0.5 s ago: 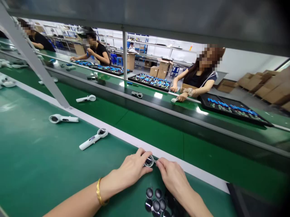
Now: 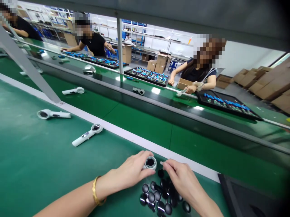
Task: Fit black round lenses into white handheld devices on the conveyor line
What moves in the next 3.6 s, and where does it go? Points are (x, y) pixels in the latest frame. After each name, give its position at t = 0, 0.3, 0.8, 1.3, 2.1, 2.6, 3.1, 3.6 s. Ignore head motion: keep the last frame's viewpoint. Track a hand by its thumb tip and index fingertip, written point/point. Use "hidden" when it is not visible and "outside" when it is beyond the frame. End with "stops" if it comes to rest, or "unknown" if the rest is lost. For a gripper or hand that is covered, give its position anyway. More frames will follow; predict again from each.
white handheld device: (144, 166) (145, 164) (147, 163) (148, 165) (148, 164) (147, 164) (148, 166) (153, 169)
left hand: (154, 173)/(154, 160) (150, 168)/(152, 157) (153, 168)/(153, 158) (151, 168)/(154, 158) stops
right hand: (165, 162)/(166, 173) (159, 159)/(158, 167) (158, 159)/(157, 167) (155, 162)/(156, 171) (161, 163)/(157, 162) (162, 165)/(158, 166) (158, 162)/(157, 170) (157, 166)/(157, 173)

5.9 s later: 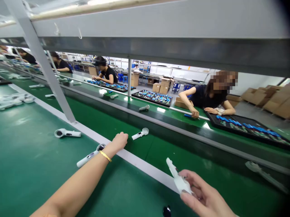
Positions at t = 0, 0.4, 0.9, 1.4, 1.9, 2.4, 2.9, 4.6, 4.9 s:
white handheld device: hidden (175, 184) (162, 195) (145, 183) (147, 182) (148, 181) (151, 183) (167, 210) (143, 138)
white handheld device: (265, 175) (265, 175) (265, 175) (265, 175) (265, 175) (265, 175) (265, 175) (178, 137) (174, 137)
left hand: (129, 141)/(127, 139) (135, 162)/(140, 161) (157, 199)/(156, 182) (152, 190)/(155, 173) (153, 188)/(154, 174) (155, 188)/(154, 177) (155, 187)/(155, 178) (162, 199)/(165, 208) (145, 142)/(145, 136)

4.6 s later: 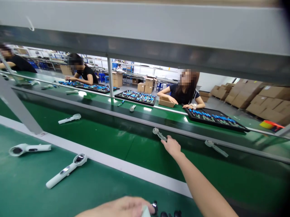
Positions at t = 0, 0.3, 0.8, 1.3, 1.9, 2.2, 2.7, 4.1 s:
white handheld device: (145, 212) (125, 141) (42, 129) stops
white handheld device: (160, 135) (155, 136) (135, 177) (109, 199) (117, 199) (120, 195) (118, 195) hidden
left hand: (145, 200)/(150, 208) (129, 145)/(129, 139) (140, 163)/(137, 155) (133, 187)/(135, 173) (135, 187)/(140, 180) (133, 187)/(140, 178) (137, 198)/(140, 176) (116, 202)/(136, 191)
right hand: (163, 140)/(166, 140) (158, 141)/(160, 145) (146, 185)/(146, 186) (148, 187)/(151, 199) (146, 187)/(147, 199) (144, 185)/(144, 194) (141, 181)/(140, 188) (160, 159)/(159, 168)

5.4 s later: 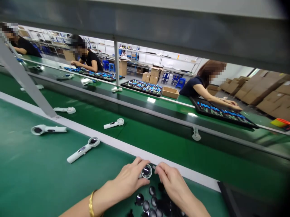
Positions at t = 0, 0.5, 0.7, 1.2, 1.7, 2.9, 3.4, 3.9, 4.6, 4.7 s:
white handheld device: (141, 174) (143, 172) (143, 172) (144, 174) (149, 176) (98, 115) stops
white handheld device: (196, 134) (196, 134) (196, 134) (196, 134) (196, 134) (196, 134) (172, 119) (147, 170) (140, 169) (140, 169)
left hand: (146, 180)/(151, 161) (149, 180)/(151, 164) (149, 180)/(150, 164) (149, 181)/(150, 166) (149, 179)/(150, 166) (151, 126)/(155, 118) (149, 125)/(152, 121) (136, 172)/(144, 159) (145, 176)/(148, 162) (146, 175)/(148, 161)
right hand: (159, 166)/(159, 177) (159, 173)/(155, 174) (157, 171)/(155, 176) stops

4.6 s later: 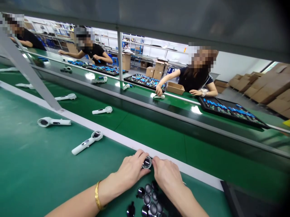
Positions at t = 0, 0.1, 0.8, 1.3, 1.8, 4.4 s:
white handheld device: (142, 165) (142, 165) (145, 165) (154, 168) hidden (79, 101)
white handheld device: hidden hidden (228, 138) (228, 138) (228, 138) (143, 162)
left hand: (147, 171)/(150, 157) (147, 170)/(150, 157) (148, 168)/(152, 159) (149, 167)/(150, 160) (141, 170)/(150, 165) (151, 173)/(151, 155)
right hand: (155, 160)/(154, 165) (155, 161)/(154, 165) (153, 163)/(156, 168) (153, 163)/(156, 169) (160, 166)/(165, 177) (161, 173)/(160, 183)

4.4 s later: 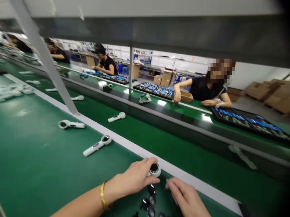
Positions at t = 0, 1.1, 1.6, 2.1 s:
white handheld device: (150, 170) hidden hidden (155, 174)

